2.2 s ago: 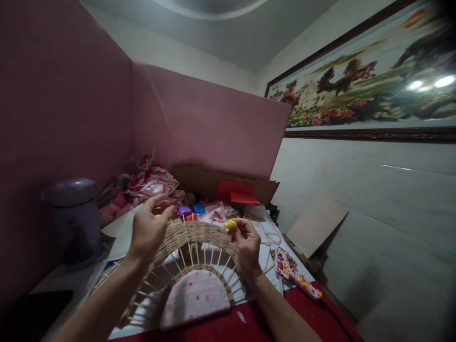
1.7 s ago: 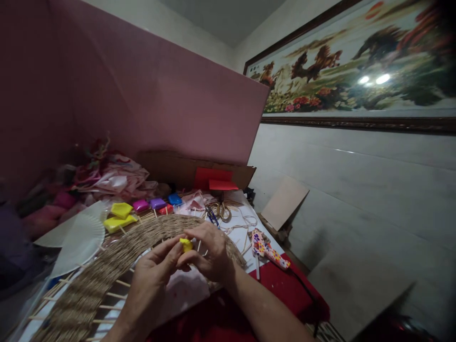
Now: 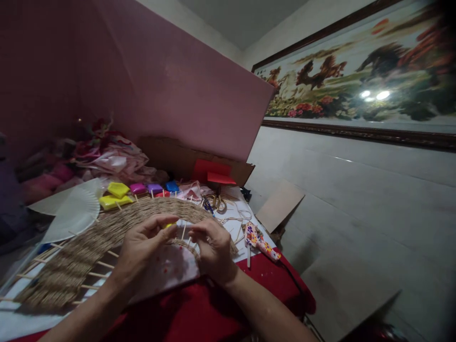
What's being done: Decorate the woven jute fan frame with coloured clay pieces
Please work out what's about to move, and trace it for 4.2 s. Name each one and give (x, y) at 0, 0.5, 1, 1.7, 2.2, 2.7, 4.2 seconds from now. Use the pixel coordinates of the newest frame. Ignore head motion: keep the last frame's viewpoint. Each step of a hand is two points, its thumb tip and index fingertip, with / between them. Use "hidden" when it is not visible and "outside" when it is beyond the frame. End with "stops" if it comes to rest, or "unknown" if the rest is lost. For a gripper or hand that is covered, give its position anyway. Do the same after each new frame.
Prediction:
lump of yellow clay: (170, 226) (172, 226) (175, 232) (178, 242) (180, 238) (185, 237) (181, 239)
left hand: (180, 228)/(178, 219) (179, 228)/(178, 218) (184, 232)/(183, 227) (181, 231)/(188, 233) (181, 230)/(186, 245) (188, 238)/(190, 234) (188, 239)/(183, 237)
right hand: (192, 233)/(189, 233) (191, 231)/(195, 227) (195, 227)/(197, 223) (196, 241)/(189, 239) (192, 242)/(194, 245) (191, 244)/(188, 237) (189, 247)/(185, 243)

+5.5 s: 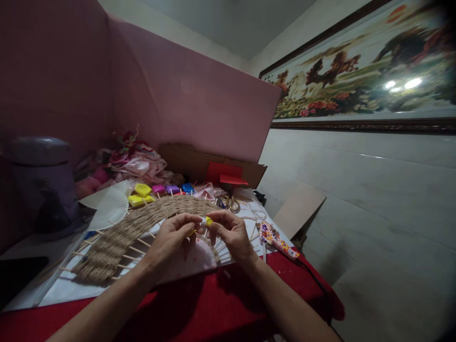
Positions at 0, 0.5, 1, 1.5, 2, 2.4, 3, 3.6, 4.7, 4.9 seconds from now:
lump of yellow clay: (195, 231) (197, 228) (199, 225) (201, 230) (204, 231) (203, 228) (198, 226) (200, 227) (191, 233) (184, 245)
left hand: (201, 222)/(201, 220) (205, 226)/(199, 238) (203, 226)/(205, 223) (203, 221)/(197, 239) (201, 220)/(201, 243) (206, 226)/(198, 242) (204, 230)/(205, 220) (206, 231)/(203, 225) (198, 225)/(199, 231) (203, 223)/(202, 233)
right hand: (210, 224)/(210, 219) (204, 236)/(200, 227) (209, 230)/(204, 219) (204, 234)/(200, 227) (204, 236)/(201, 227) (205, 236)/(200, 226) (208, 227)/(207, 226) (206, 230)/(203, 227) (210, 224)/(210, 221) (208, 228)/(210, 223)

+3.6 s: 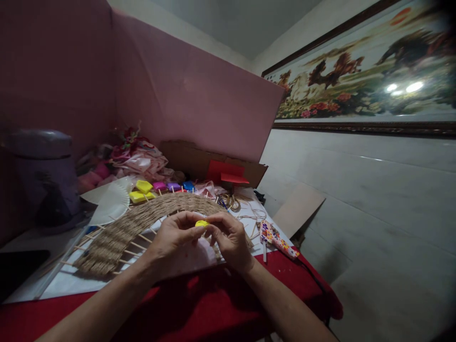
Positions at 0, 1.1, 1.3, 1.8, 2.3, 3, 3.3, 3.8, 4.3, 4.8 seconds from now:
lump of yellow clay: (202, 224) (193, 229) (186, 241) hidden hidden (186, 240) (185, 240) (184, 240) (184, 241) (182, 238)
small yellow clay ball: hidden (210, 218) (209, 221) (204, 222) (201, 222) (198, 222) (197, 222) (202, 225) (196, 220) (197, 220)
left hand: (208, 228)/(205, 222) (200, 222)/(201, 228) (205, 220)/(203, 230) (206, 218)/(202, 232) (208, 223)/(202, 234) (203, 217)/(200, 224) (198, 211)/(200, 227) (207, 227)/(206, 220) (203, 217)/(200, 225) (199, 214)/(200, 222)
right hand: (208, 227)/(205, 224) (212, 221)/(212, 218) (210, 225)/(212, 220) (211, 229)/(207, 213) (208, 229)/(203, 228) (215, 226)/(206, 219) (215, 226)/(206, 219) (215, 228)/(205, 221) (217, 226)/(209, 218) (218, 227)/(210, 220)

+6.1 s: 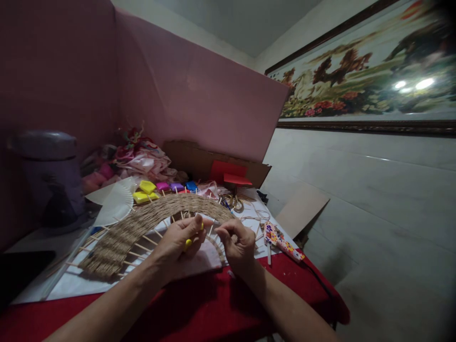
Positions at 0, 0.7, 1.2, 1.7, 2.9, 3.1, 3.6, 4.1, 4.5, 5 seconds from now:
small yellow clay ball: (202, 227) (209, 227) (212, 226) (257, 235) (249, 240) (249, 240) (245, 243) (248, 242) (250, 239) (247, 242)
left hand: (205, 216)/(211, 225) (208, 219)/(206, 235) (207, 217)/(207, 236) (217, 240)/(215, 244) (213, 241)/(213, 245) stops
right hand: (218, 230)/(218, 236) (214, 236)/(210, 225) (216, 230)/(215, 225) (259, 234)/(258, 236) (252, 242)/(251, 242) stops

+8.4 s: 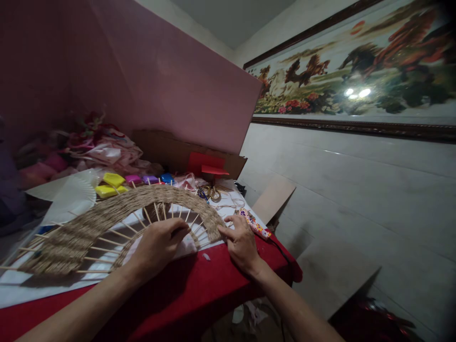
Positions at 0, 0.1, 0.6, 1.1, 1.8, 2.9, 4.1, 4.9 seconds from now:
lump of yellow clay: hidden hidden hidden (162, 213) hidden (183, 219) (200, 216) (187, 225)
left hand: (186, 230)/(188, 235) (186, 230)/(188, 235) (188, 228)/(189, 233) (174, 214)/(173, 203) (181, 211)/(179, 207) (189, 220)/(186, 219) (174, 207)/(176, 207) (189, 217)/(186, 222)
right hand: (228, 232)/(215, 230) (228, 233)/(215, 230) (236, 228)/(225, 220) (235, 224)/(232, 224) (231, 226)/(227, 219) (187, 226)/(185, 224) (202, 219)/(201, 216) (195, 225)/(194, 225)

